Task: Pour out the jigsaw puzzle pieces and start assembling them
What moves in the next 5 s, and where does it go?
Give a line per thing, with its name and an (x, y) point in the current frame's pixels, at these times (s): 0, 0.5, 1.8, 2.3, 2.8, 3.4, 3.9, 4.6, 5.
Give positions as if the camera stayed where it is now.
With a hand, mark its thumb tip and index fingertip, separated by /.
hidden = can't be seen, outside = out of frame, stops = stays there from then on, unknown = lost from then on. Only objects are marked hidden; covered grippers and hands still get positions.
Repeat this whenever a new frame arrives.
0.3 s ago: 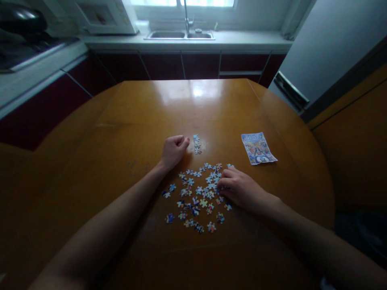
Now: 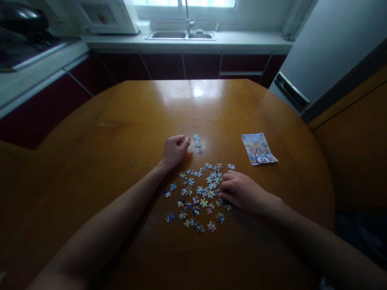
right hand: (221, 193)/(224, 196) (229, 177)/(227, 182) (226, 178)/(225, 176) (228, 175)/(224, 175) (229, 189)/(222, 194) (227, 189)/(222, 193) (224, 188)/(221, 191) stops

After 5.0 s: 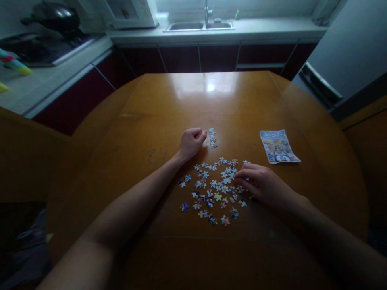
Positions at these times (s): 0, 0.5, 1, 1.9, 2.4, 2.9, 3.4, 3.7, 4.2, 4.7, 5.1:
pale multicolored puzzle piece: (198, 184) (198, 184) (198, 184) (198, 184) (198, 184) (197, 185) (203, 160) (212, 147) stops
left hand: (206, 132)/(195, 141) (206, 132)/(196, 141) (206, 132)/(195, 141) (206, 132)/(195, 141) (206, 132)/(195, 141) (206, 131)/(196, 141) (205, 132)/(195, 141) (205, 132)/(195, 141) (205, 132)/(196, 141) (213, 142)/(215, 139) (213, 141)/(216, 142)
right hand: (240, 180)/(236, 183) (238, 181)/(235, 185) (237, 183)/(234, 187) (239, 178)/(235, 179) (236, 177)/(231, 177) (199, 186)/(198, 185) (207, 162)/(203, 165) (214, 147)/(212, 146) (215, 146)/(214, 148) (216, 149)/(215, 151) (216, 150)/(216, 152)

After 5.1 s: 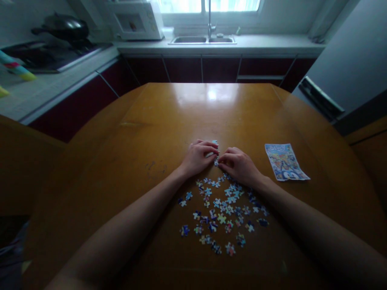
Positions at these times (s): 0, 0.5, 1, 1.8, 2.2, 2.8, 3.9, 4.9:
left hand: (217, 154)/(220, 155) (217, 154)/(219, 155) (217, 154)/(219, 155) (213, 149)/(218, 149) (216, 152)/(219, 145) (216, 153)/(219, 145) (209, 144)/(214, 140) (208, 146)/(213, 142)
right hand: (220, 164)/(220, 166) (220, 164)/(220, 166) (219, 165)/(217, 166) (219, 164)/(216, 166) (217, 164)/(216, 165) (224, 156)/(221, 160) (221, 163)/(221, 163) (229, 146)/(228, 152)

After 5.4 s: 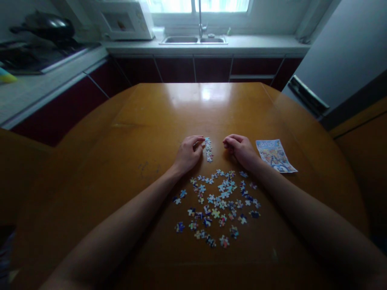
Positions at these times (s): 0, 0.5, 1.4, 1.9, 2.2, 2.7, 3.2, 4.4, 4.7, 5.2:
dark blue puzzle piece: (180, 227) (180, 227) (180, 227) (180, 227) (180, 227) (180, 227) (180, 227) (180, 227) (178, 227) (195, 194)
right hand: (226, 139)/(224, 144) (228, 137)/(228, 141) (229, 137)/(229, 140) (226, 139)/(224, 144) (217, 147)/(217, 152) (234, 160)/(223, 163) (252, 181)/(237, 175) (186, 232)/(191, 225) (180, 227)/(184, 225) (183, 231)/(182, 228)

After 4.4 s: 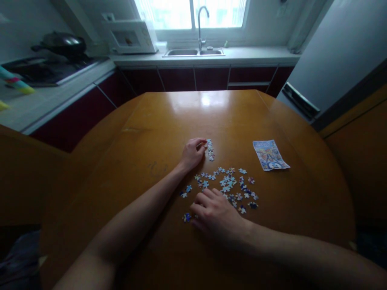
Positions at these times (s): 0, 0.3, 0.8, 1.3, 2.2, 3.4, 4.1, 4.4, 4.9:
dark blue puzzle piece: (187, 217) (185, 218) (200, 188) (214, 158) (231, 155) stops
right hand: (193, 220)/(196, 215) (187, 218)/(190, 216) (189, 220)/(189, 218) (220, 161)/(214, 163) (233, 158)/(233, 157) (236, 153)/(234, 155) (210, 172)/(206, 174) (207, 175)/(203, 178) (208, 172)/(205, 176)

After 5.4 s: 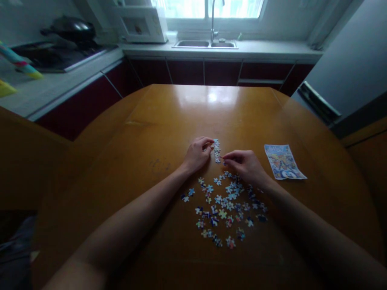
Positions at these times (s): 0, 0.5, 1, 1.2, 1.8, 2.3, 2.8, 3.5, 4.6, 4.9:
left hand: (211, 146)/(215, 144) (211, 146)/(215, 144) (217, 151)/(220, 146) (217, 151)/(220, 145) (219, 155)/(224, 146) (220, 160)/(226, 145) (213, 152)/(218, 138) (216, 151)/(220, 140) (223, 161)/(223, 143) (217, 152)/(222, 142)
right hand: (226, 160)/(222, 160) (222, 163)/(219, 162) (220, 166)/(219, 165) (220, 166)/(219, 166) (223, 165)/(221, 167) (222, 165)/(220, 168) (223, 165)/(220, 167) (223, 165)/(221, 167) (227, 161)/(226, 162) (223, 165)/(224, 164)

